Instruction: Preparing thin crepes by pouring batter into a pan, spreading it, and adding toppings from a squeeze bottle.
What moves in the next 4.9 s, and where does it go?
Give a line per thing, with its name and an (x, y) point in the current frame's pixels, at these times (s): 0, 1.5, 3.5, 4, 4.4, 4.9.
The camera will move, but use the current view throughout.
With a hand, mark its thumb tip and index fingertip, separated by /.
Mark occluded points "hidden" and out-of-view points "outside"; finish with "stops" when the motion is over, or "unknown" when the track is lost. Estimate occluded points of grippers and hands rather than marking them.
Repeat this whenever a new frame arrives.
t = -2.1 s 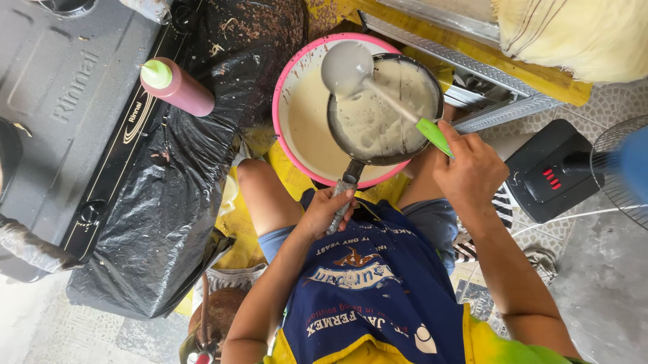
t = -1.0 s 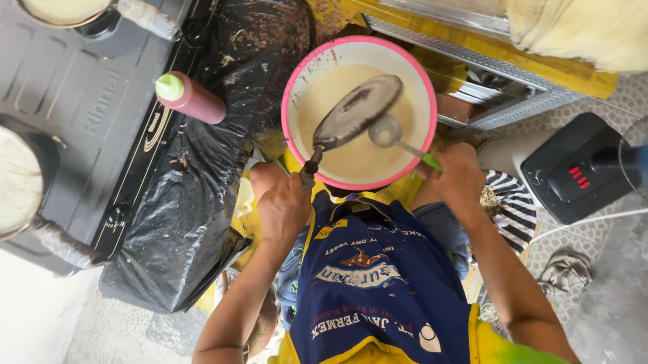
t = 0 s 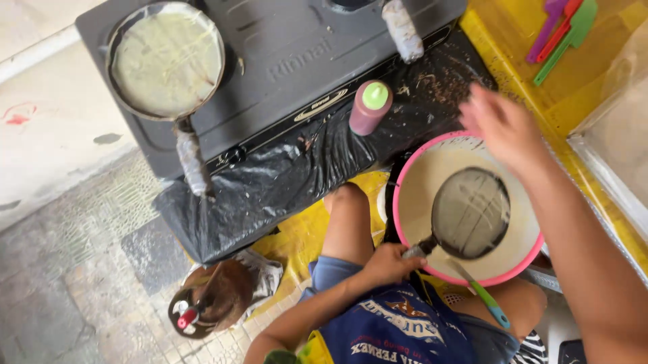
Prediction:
black crepe pan with wrapped handle: (470, 213) outside hidden hidden hidden outside
black crepe pan with wrapped handle: (401, 28) outside hidden hidden hidden (137, 144)
left hand: (425, 261)/(417, 265) (402, 23)/(410, 35) unknown
right hand: (478, 100)/(475, 90) outside unknown

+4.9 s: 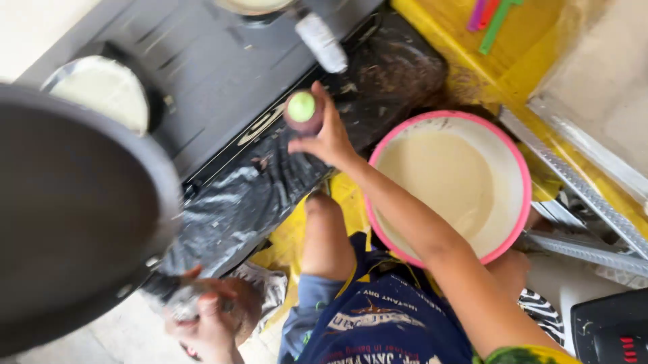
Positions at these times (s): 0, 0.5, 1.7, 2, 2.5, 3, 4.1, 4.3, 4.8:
black crepe pan with wrapped handle: (56, 217) (382, 194) (167, 191) (361, 190) (420, 188) (429, 183) (455, 206) (468, 216) (481, 213)
ladle with green handle: (458, 268) (458, 268) (458, 268) (445, 253) (516, 243) (475, 216) (489, 209) (495, 211) (524, 218)
squeeze bottle with green cap: (304, 113) (444, 240) (301, 132) stops
left hand: (215, 290)/(206, 269) (352, 272)/(346, 272) (256, 304)/(255, 308) (331, 286)/(317, 284) (363, 239)/(343, 234) (383, 224)/(368, 237) (416, 234)/(405, 245) (416, 257)/(403, 262) (418, 268)/(408, 274)
right hand: (293, 143)/(319, 86) (406, 264)/(431, 216) (299, 152)/(320, 113) (448, 255)/(447, 257) (567, 285)/(559, 272) (549, 284)/(534, 254) (526, 275)/(536, 254) (527, 275)/(540, 254) (549, 288)/(569, 274)

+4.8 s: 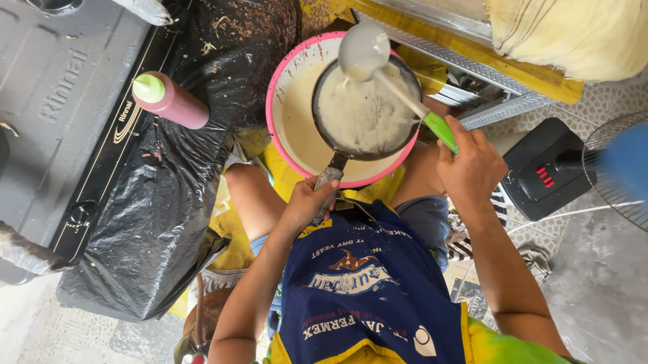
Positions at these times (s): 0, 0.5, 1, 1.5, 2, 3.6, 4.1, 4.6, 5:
black crepe pan with wrapped handle: (366, 106) (313, 87) (336, 118) (334, 113) (332, 111) hidden hidden hidden outside
black crepe pan with wrapped handle: (28, 251) (28, 251) (28, 251) (28, 251) (28, 251) outside outside (236, 40) (107, 77)
ladle with green handle: (401, 94) (406, 110) (384, 158) (374, 171) hidden (395, 166) stops
left hand: (337, 180)/(335, 191) (296, 165)/(282, 171) (286, 175)/(283, 169) (292, 183)/(292, 181) (282, 182)/(276, 184) unknown
right hand: (443, 142)/(448, 120) (438, 152)/(442, 134) (408, 173)/(400, 162) (381, 181)/(389, 166) (21, 238)/(57, 221) (528, 33)/(529, 28) outside outside (249, 190)/(244, 137)

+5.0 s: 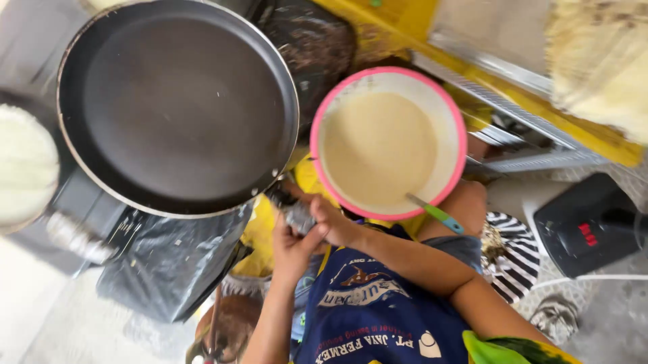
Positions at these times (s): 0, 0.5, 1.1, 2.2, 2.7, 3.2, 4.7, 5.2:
black crepe pan with wrapped handle: (178, 107) (147, 195) (390, 170) (146, 206) (342, 161) (361, 140) (381, 158) (394, 148)
ladle with green handle: (431, 210) (431, 210) (431, 210) (431, 210) (429, 194) (459, 180) (419, 151) (458, 150)
squeeze bottle with green cap: (229, 117) (230, 110) (441, 198) (210, 117) (216, 132) stops
left hand: (327, 224)/(310, 212) (229, 284)/(227, 293) (363, 240)/(357, 251) (246, 306)/(251, 300) (327, 235)/(314, 251) (328, 198)/(303, 204) (361, 204)/(354, 218) (365, 221)/(359, 234)
right hand: (291, 226)/(294, 176) (224, 127)/(237, 82) (420, 215)/(422, 169) (223, 126)/(217, 113) (447, 197)/(449, 198) (515, 200)/(512, 185) (460, 195)/(462, 173) (494, 203)/(500, 183)

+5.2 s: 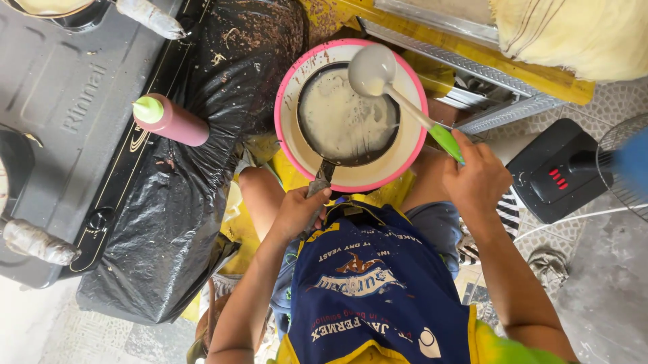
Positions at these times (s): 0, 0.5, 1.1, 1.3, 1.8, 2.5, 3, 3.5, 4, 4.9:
black crepe pan with wrapped handle: (51, 5) (51, 5) (51, 5) (51, 5) (51, 5) outside outside outside outside (135, 182)
black crepe pan with wrapped handle: (348, 113) (350, 114) (349, 126) (349, 127) (322, 109) outside outside outside stops
ladle with green handle: (408, 105) (398, 97) (391, 164) (389, 168) (407, 174) stops
squeeze bottle with green cap: (172, 120) (172, 120) (172, 120) (172, 120) (172, 120) (172, 120) (172, 120) (172, 120) (172, 120) (194, 94)
left hand: (330, 190)/(328, 203) (328, 191)/(328, 205) (291, 189)/(287, 190) (295, 188)/(291, 191) (317, 185)/(310, 195) (154, 22)/(172, 38) (103, 3)/(137, 8) (264, 132)/(297, 135) (330, 120)/(329, 112) (216, 257)/(225, 273)
right hand: (451, 153)/(453, 132) (438, 149)/(443, 128) (417, 181)/(410, 170) (410, 183)/(404, 172) (332, 118)/(330, 107) outside (496, 23)/(471, 16) (560, 6)/outside outside (189, 101)/(192, 64)

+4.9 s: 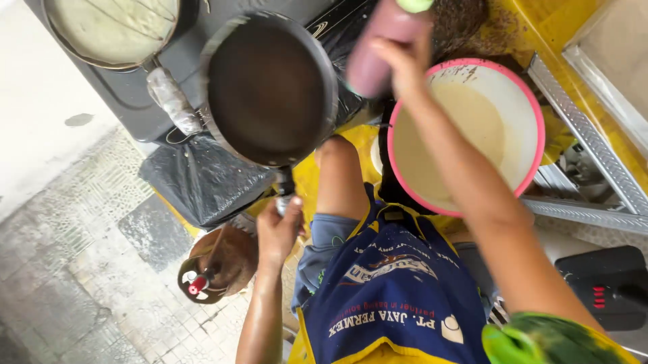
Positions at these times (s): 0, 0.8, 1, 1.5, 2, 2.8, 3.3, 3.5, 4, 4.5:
black crepe pan with wrapped handle: (269, 91) (481, 166) (469, 150) (170, 83) (433, 130) (463, 131) (456, 106) (461, 109) (495, 155) (512, 160)
ladle with green handle: (484, 222) (484, 222) (484, 222) (484, 222) (477, 212) (532, 184) (556, 130) (555, 135) (542, 168) (578, 179)
squeeze bottle with green cap: (387, 45) (538, 233) (554, 199) (337, 48) stops
left hand: (299, 199)/(297, 218) (428, 220)/(414, 233) (416, 212)/(405, 225) (281, 215)/(282, 219) (386, 210)/(368, 219) (412, 167)/(393, 181) (403, 158)/(399, 177) (411, 181)/(410, 194) (450, 177)/(436, 193) (442, 207)/(428, 212)
right hand: (374, 48)/(402, 16) (509, 226)/(533, 198) (516, 192)/(548, 173) (320, 73)/(353, 27) (475, 209)/(493, 212) (578, 236)/(577, 206) (587, 201)/(594, 177) (594, 210)/(596, 186) (565, 232)/(574, 210) (578, 244)/(595, 227)

